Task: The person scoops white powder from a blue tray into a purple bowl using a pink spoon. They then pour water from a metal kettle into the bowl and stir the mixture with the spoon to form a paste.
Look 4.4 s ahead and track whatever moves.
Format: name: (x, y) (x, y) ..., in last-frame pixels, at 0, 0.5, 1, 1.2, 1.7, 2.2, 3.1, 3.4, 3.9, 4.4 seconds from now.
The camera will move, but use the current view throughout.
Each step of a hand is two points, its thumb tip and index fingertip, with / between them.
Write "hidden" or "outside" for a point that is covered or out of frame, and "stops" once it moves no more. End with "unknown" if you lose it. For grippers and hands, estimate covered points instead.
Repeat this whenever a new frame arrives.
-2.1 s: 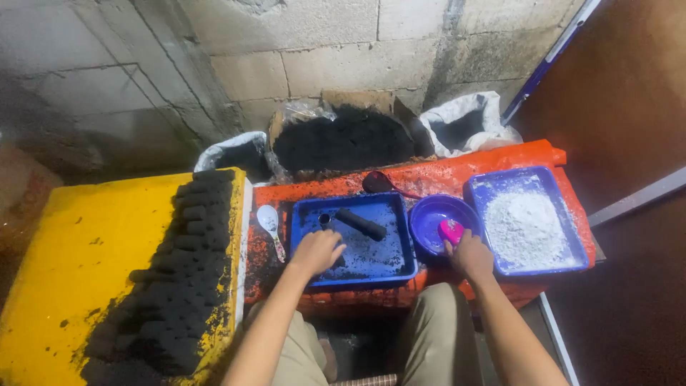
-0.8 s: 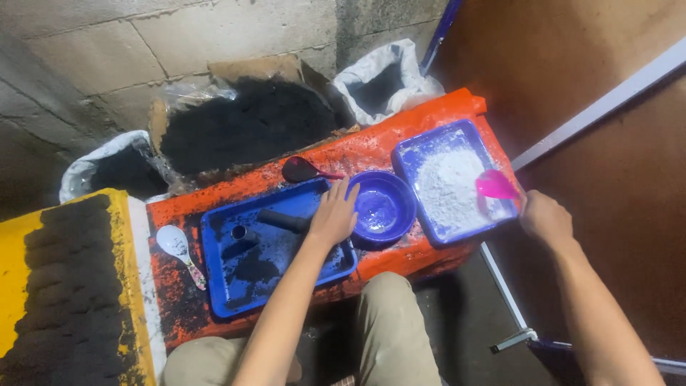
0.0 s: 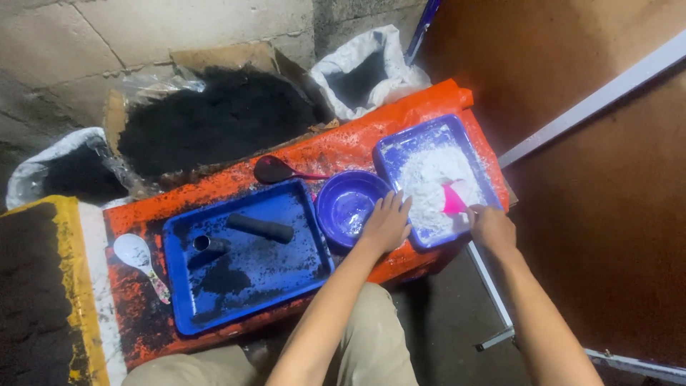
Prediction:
pink plastic spoon: (456, 204) (463, 202) (457, 208) (449, 207) (442, 209) (384, 207) (384, 206) (377, 210) stops
left hand: (409, 226)/(410, 198) (404, 223)/(404, 195) (399, 225)/(401, 196) (400, 225)/(402, 197) (371, 217)/(369, 191) (335, 218)/(332, 193) (329, 213)/(328, 190) (329, 215)/(328, 192) (321, 215)/(325, 190) (331, 201)/(325, 192)
right hand: (468, 211)/(466, 213) (484, 215)/(478, 215) (470, 216)/(467, 223) (454, 217)/(449, 223) (453, 223)/(452, 227) (397, 217)/(393, 222) (397, 217)/(397, 214) (396, 226)/(394, 220) (395, 223)/(393, 215) (393, 218)/(394, 214)

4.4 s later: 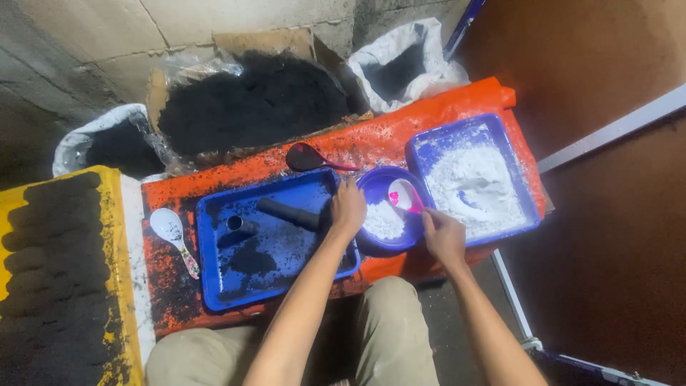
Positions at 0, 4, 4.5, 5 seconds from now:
pink plastic spoon: (408, 199) (354, 214) (334, 193) (326, 201)
round purple bowl: (389, 208) (343, 247) (324, 225) (317, 231)
left hand: (362, 192)/(356, 182) (303, 225)/(305, 220) (282, 215)/(286, 213) (279, 216)/(282, 218)

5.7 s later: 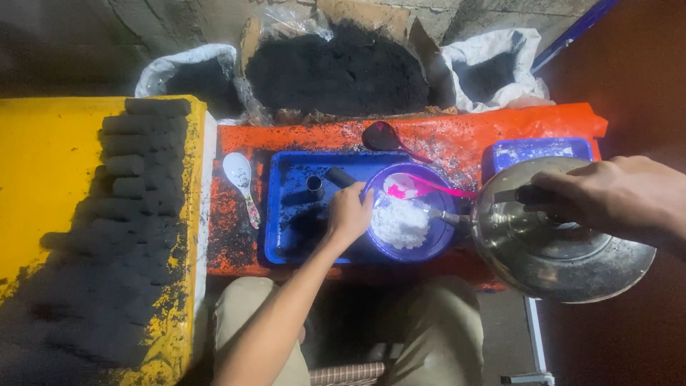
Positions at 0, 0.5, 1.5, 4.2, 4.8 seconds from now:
pink plastic spoon: (419, 187) (415, 186) (412, 184) (407, 204) (411, 208)
round purple bowl: (407, 212) (404, 212) (401, 211) (391, 224) (394, 229)
shiny metal kettle: (562, 228) (558, 222) (554, 215) hidden hidden
left hand: (371, 190)/(371, 189) (368, 191)/(369, 194) (366, 190)/(367, 194) (356, 207)/(354, 203) (358, 211)/(356, 207)
right hand: (548, 225)/(543, 193) (542, 228)/(526, 192) (545, 218)/(517, 182) unknown

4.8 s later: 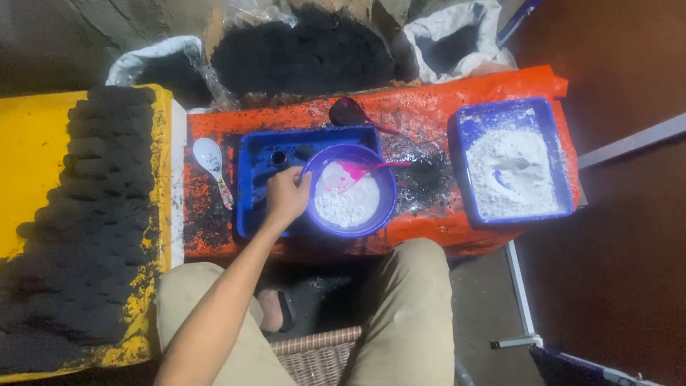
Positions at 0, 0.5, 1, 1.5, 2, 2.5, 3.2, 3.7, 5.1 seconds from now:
pink plastic spoon: (362, 169) (355, 172) (332, 173) (345, 160) (342, 164) (359, 164) (335, 192) (309, 173) (346, 164)
round purple bowl: (348, 191) (341, 193) (321, 191) (328, 190) (324, 192) (329, 190) (323, 178) stops
left hand: (310, 175)/(311, 173) (303, 171)/(305, 173) (281, 166)/(278, 167) (287, 166)/(283, 167) (290, 164)/(297, 167) (295, 155)/(308, 162) (282, 145)/(301, 157) (282, 145)/(299, 154) (288, 149)/(306, 161)

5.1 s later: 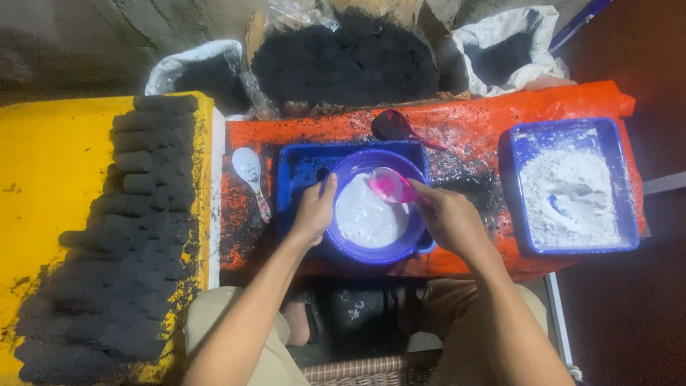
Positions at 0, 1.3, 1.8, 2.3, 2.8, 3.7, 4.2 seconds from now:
pink plastic spoon: (399, 189) (358, 197) (372, 178) (384, 204) (346, 210) (373, 207) (340, 197)
round purple bowl: (376, 207) (369, 203) (368, 206) (366, 195) (364, 192) (358, 192) (361, 197)
left hand: (339, 171)/(353, 183) (325, 180)/(335, 156) (326, 179)/(337, 156) (319, 174)/(327, 149) stops
right hand: (419, 207)/(408, 190) (397, 217)/(372, 198) (406, 205)/(389, 190) (421, 227)/(397, 206) (387, 231)/(360, 211) (412, 227)/(392, 211) (375, 219)/(361, 207)

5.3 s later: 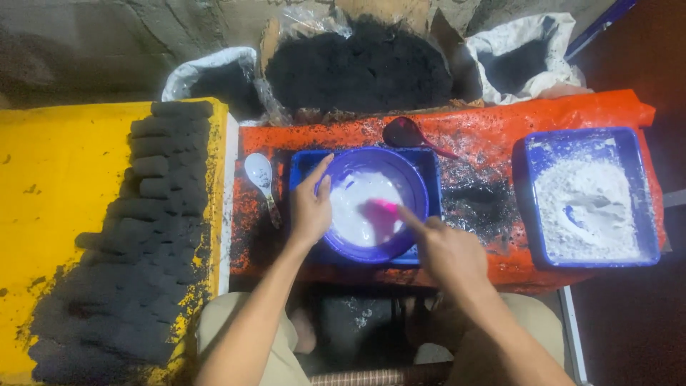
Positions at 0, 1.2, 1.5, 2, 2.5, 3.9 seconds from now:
pink plastic spoon: (388, 209) (356, 217) (402, 192) (398, 216) (362, 228) (368, 237)
right hand: (424, 240)/(396, 212) (393, 238)/(376, 219) (427, 223)/(414, 201) (432, 249)/(412, 220) (399, 254)/(381, 230) (402, 260)/(382, 235)

